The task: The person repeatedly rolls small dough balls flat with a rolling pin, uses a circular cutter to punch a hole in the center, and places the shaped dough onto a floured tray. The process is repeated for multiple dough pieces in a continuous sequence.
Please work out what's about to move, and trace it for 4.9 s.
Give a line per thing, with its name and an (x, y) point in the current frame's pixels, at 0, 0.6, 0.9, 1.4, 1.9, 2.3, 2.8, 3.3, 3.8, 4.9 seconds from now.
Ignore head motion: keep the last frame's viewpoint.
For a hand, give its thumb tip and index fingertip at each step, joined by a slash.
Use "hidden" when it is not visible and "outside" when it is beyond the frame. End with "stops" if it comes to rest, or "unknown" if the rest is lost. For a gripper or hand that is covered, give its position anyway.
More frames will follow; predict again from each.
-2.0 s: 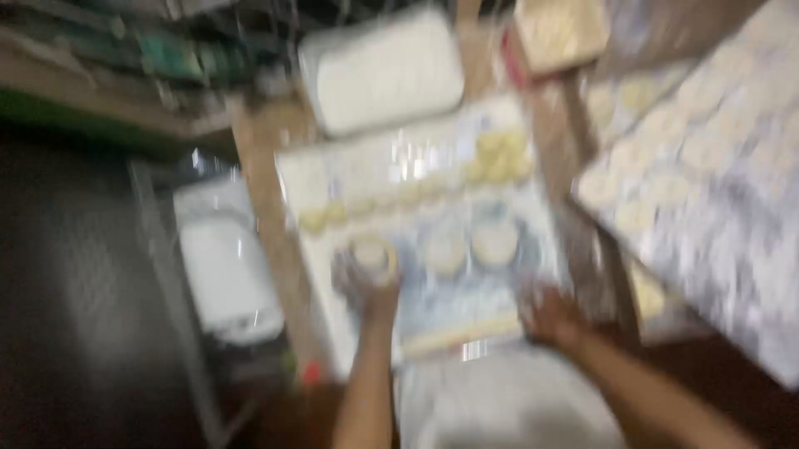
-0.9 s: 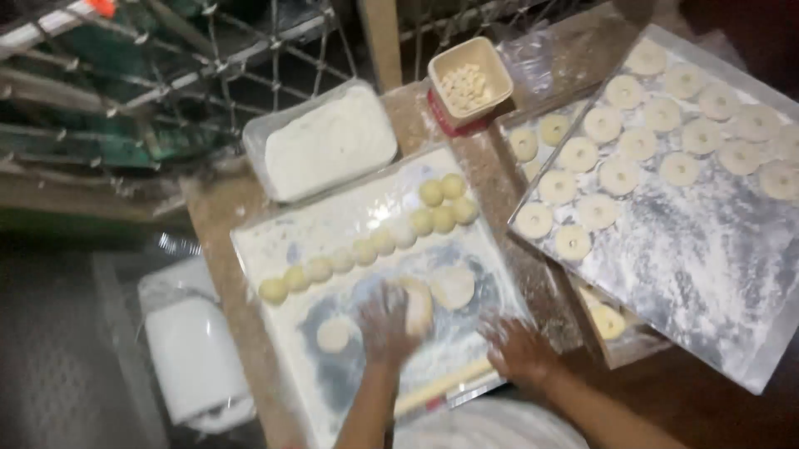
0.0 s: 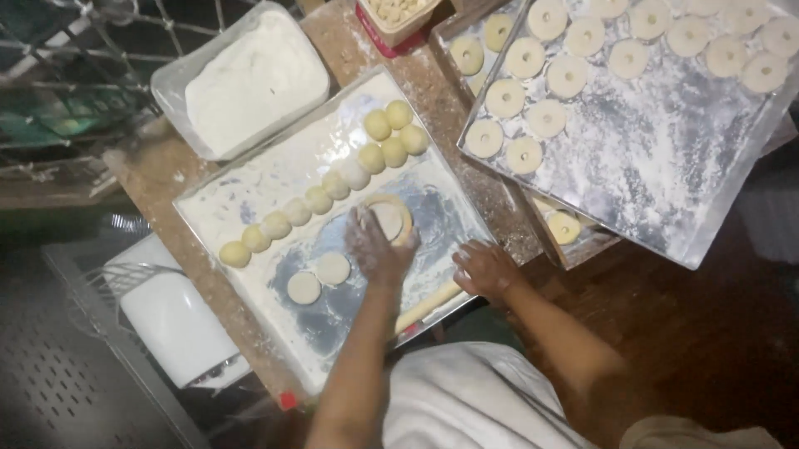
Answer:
beige ring cutter: (385, 222) (422, 196) (415, 227) (440, 217) (343, 276) (392, 263) (376, 242) (431, 236) (433, 217) (354, 305)
flat dough disc: (332, 268) (332, 268) (332, 268) (332, 268) (331, 272) (385, 263) (377, 238) stops
flat dough disc: (387, 222) (429, 192) (419, 222) (446, 216) (424, 203) (424, 203) (424, 203) (430, 235) (436, 218) (431, 209)
left hand: (425, 240)/(388, 206) (437, 243)/(419, 203) (452, 229)/(416, 194) (462, 250)/(432, 204) (368, 288)/(316, 263) (403, 265)/(368, 235) (399, 262)/(360, 240) (444, 252)/(423, 207) (452, 253)/(427, 222) (380, 321)/(316, 311)

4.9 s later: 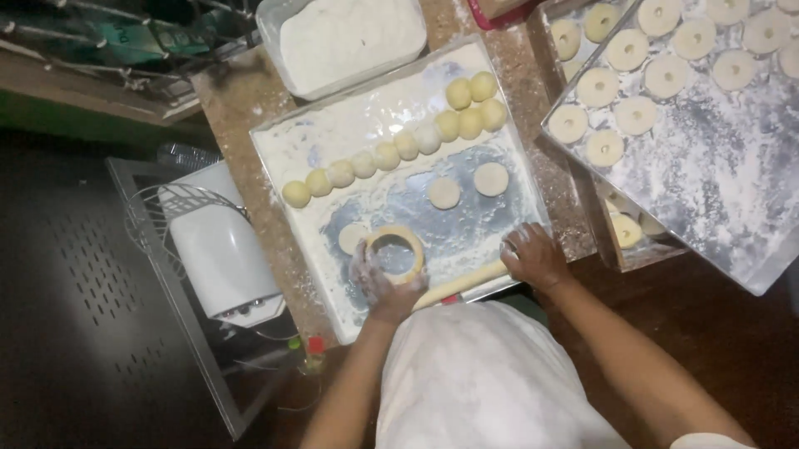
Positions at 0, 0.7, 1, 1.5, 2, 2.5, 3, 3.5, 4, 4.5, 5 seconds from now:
beige ring cutter: (395, 254) (356, 304) (362, 297) stops
small red and metal hole cutter: (452, 299) (437, 293) (423, 269) (349, 243) (354, 241) (374, 226) (450, 189) (454, 180) (507, 167) (493, 204) (487, 225)
left hand: (428, 269)/(371, 243) (408, 295)/(401, 281) (419, 270)/(429, 272) (344, 239)/(354, 240) (351, 234)/(360, 234) (371, 220)/(382, 219) (459, 181)/(465, 185) (454, 179)/(462, 184) (511, 158)/(515, 168) (489, 197)/(495, 209) (479, 210)/(485, 216)
right hand: (504, 248)/(513, 249) (447, 291)/(448, 279) (426, 267)/(431, 254) (473, 272)/(476, 262) (473, 269)/(477, 254) (512, 234)/(523, 238) (522, 234)/(529, 237) (525, 231)/(533, 237) (529, 230)/(536, 237) (527, 231)/(534, 236) (524, 231)/(531, 230)

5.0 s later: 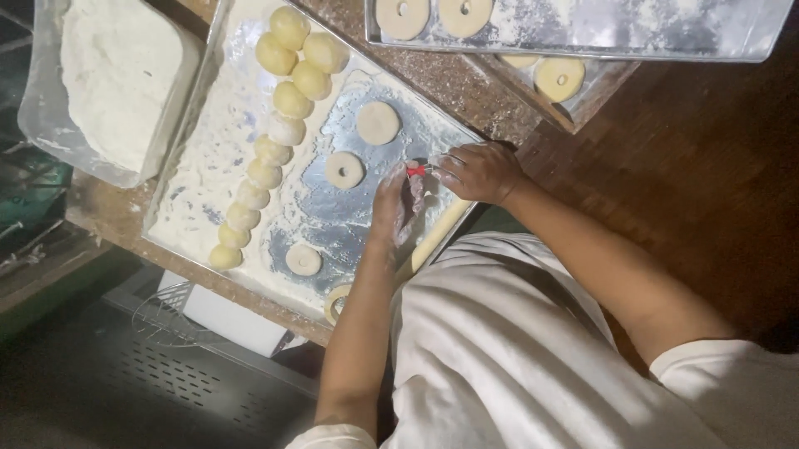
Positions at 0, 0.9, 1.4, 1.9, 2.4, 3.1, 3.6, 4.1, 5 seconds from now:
flat dough disc: (345, 170) (345, 170) (345, 170) (345, 170) (353, 178) (335, 235) (370, 211) (491, 31) outside
flat dough disc: (377, 123) (377, 123) (377, 123) (377, 123) (377, 126) (403, 127) outside outside outside
small red and metal hole cutter: (416, 170) (377, 126) (388, 169) (398, 205) (406, 236) stops
left hand: (391, 168)/(403, 169) (372, 121)/(385, 122) (432, 170)/(444, 161) (409, 110)/(390, 86) (360, 192)/(337, 179) (333, 248)/(328, 221) (369, 215)/(371, 202) (510, 21)/outside (363, 201)/(352, 183)
right hand: (439, 171)/(447, 165) (441, 167)/(452, 166) (338, 237)/(322, 204) (103, 275)/(117, 294) (386, 141)/(371, 107) (404, 127)/(388, 101) outside outside outside

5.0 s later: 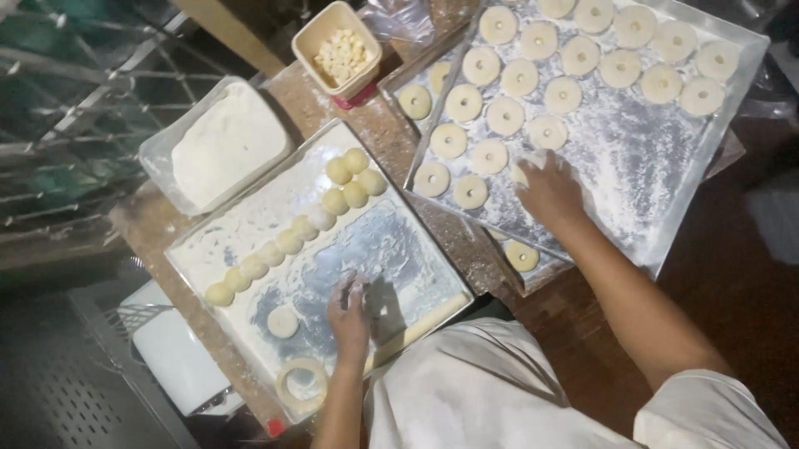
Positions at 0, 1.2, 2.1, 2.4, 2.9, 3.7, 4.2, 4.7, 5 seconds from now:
flat dough disc: (283, 322) (309, 330) (296, 326) (263, 339) (277, 350) (398, 278) (514, 209) (508, 209) (519, 203)
tiny dough scrap: hidden hidden hidden (286, 332) (297, 163) hidden hidden hidden hidden
left hand: (359, 286)/(355, 271) (292, 340)/(293, 322) (276, 338)/(277, 315) (229, 349)/(246, 331) (247, 363)/(262, 346) (379, 278)/(383, 262) (485, 221)/(470, 203) (388, 283)/(381, 270) (299, 282)/(291, 268)
right hand: (519, 191)/(522, 165) (365, 293)/(367, 272) (311, 328)/(309, 325) (293, 331)/(295, 321) (299, 162)/(291, 159) (415, 209)/(401, 212) (513, 212)/(528, 191) (501, 230)/(511, 199) (377, 222)/(371, 200)

